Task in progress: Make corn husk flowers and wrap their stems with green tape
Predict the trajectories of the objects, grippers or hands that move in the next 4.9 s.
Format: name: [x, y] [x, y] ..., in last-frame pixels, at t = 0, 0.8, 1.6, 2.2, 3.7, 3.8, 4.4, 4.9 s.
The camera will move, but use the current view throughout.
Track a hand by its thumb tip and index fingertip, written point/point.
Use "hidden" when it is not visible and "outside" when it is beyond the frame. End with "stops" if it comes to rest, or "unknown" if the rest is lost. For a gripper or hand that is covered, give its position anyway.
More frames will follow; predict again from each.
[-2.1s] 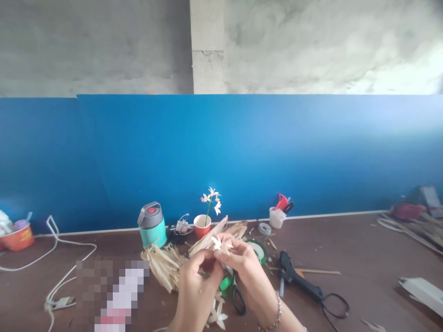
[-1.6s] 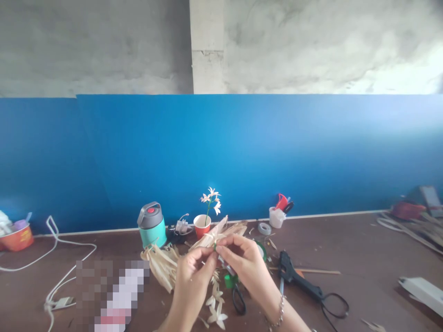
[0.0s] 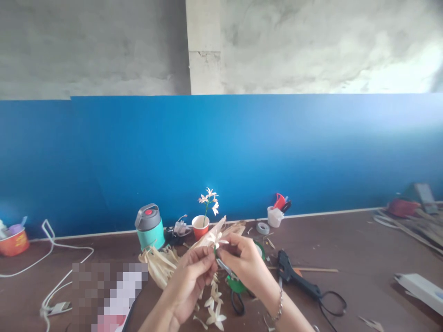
green tape strip: [235, 284] [226, 286] [224, 290] [226, 280] [226, 281] [227, 275] [230, 279] [223, 281]
left hand: [218, 253]/[216, 258] [218, 252]/[224, 250] [213, 255]/[213, 257] [217, 252]/[218, 261] [216, 255]/[215, 259] [216, 253]/[214, 258] [216, 254]/[212, 259] [221, 256]/[218, 263]
right hand: [218, 251]/[216, 254] [216, 248]/[215, 259] [211, 251]/[219, 257] [215, 251]/[216, 254] [214, 253]/[214, 249] [216, 251]/[213, 246] [215, 255]/[214, 251] [216, 246]/[221, 256]

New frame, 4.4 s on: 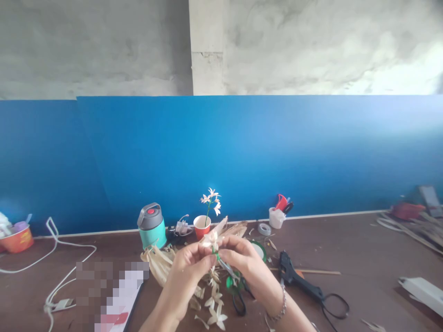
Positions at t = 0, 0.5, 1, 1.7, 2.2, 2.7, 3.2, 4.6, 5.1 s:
corn husk flower on a thin stem: [214, 242] [223, 243] [224, 244] [214, 238] [214, 240] [213, 245] [207, 256] [212, 254] [208, 251]
green tape strip: [232, 279] [225, 281] [222, 287] [233, 284] [234, 286] [234, 288] [231, 293] [217, 293] [224, 291]
left hand: [218, 254]/[214, 259] [223, 256]/[219, 263] [217, 259]/[220, 263] [219, 254]/[212, 260] [217, 252]/[213, 257] [218, 257]/[218, 256] [213, 267]/[212, 270] [214, 261]/[211, 266] [211, 257]/[209, 264]
right hand: [217, 254]/[216, 251] [219, 246]/[223, 256] [218, 247]/[223, 258] [215, 246]/[217, 256] [215, 245]/[219, 257] [214, 253]/[218, 257] [208, 261]/[214, 265] [206, 259]/[214, 262] [207, 259]/[208, 257]

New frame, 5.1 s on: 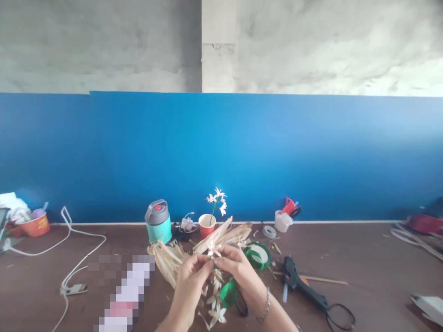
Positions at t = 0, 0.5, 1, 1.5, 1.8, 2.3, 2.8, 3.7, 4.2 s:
corn husk flower on a thin stem: [213, 252] [213, 255] [217, 253] [216, 258] [214, 259] [215, 274] [217, 277] [213, 270] [214, 275]
green tape strip: [228, 292] [231, 292] [226, 297] [226, 296] [227, 298] [219, 295] [217, 299] [218, 303] [217, 305]
left hand: [216, 258]/[213, 264] [217, 262]/[211, 267] [220, 265]/[213, 271] [221, 278]/[221, 271] [219, 274]/[218, 267] [218, 275]/[215, 274] [221, 279]/[217, 282] [215, 261]/[213, 271] [214, 258]/[213, 261]
right hand: [212, 260]/[213, 257] [214, 260]/[216, 266] [215, 259]/[214, 259] [215, 264]/[219, 271] [213, 261]/[219, 268] [217, 267]/[223, 274] [220, 271]/[224, 276] [212, 266]/[216, 276] [213, 266]/[214, 270]

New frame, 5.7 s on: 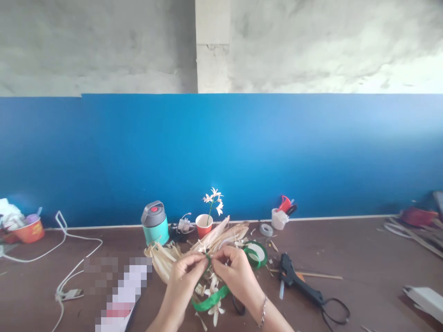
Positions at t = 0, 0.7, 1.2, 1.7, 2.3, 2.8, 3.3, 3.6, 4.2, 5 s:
green tape strip: [212, 300] [210, 291] [214, 289] [216, 288] [216, 288] [215, 289] [215, 289] [214, 289] stops
right hand: [215, 262]/[213, 268] [213, 263]/[212, 271] [211, 264]/[212, 273] [208, 267]/[207, 273] [206, 258]/[208, 272] [209, 261]/[210, 269] [210, 261]/[209, 269] [209, 261]/[210, 270] [205, 261]/[205, 264] [221, 267]/[217, 275]

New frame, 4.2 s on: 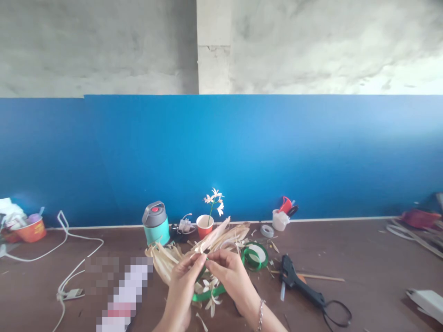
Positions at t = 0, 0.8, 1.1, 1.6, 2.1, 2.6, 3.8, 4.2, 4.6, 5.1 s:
green tape strip: [211, 293] [211, 290] [212, 291] [216, 287] [218, 288] [219, 287] [218, 288] [219, 288] [220, 284] [218, 288]
black hot glue gun: [294, 279] [294, 279] [294, 279] [294, 279] [294, 279] [294, 279] [294, 279] [294, 279] [294, 279] [288, 271]
left hand: [206, 254]/[206, 258] [206, 267]/[219, 265] [206, 266]/[214, 271] [207, 263]/[210, 266] [206, 262]/[211, 269] [209, 265]/[214, 265] [207, 266]/[212, 268] [209, 268]/[212, 273] [209, 264]/[210, 269] [206, 254]/[207, 261]
right hand: [206, 262]/[205, 265] [222, 268]/[218, 276] [222, 268]/[219, 275] [220, 271]/[222, 274] [212, 259]/[213, 264] [218, 264]/[219, 271] [218, 266]/[214, 270] [217, 268]/[215, 273] [232, 256]/[230, 263] [302, 282]/[296, 275]

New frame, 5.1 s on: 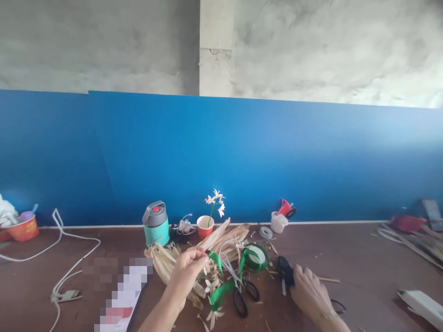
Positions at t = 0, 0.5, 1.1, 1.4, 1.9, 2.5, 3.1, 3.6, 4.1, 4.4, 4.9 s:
corn husk flower on a thin stem: [208, 276] [207, 268] stops
black hot glue gun: [287, 273] [267, 268] [230, 259] stops

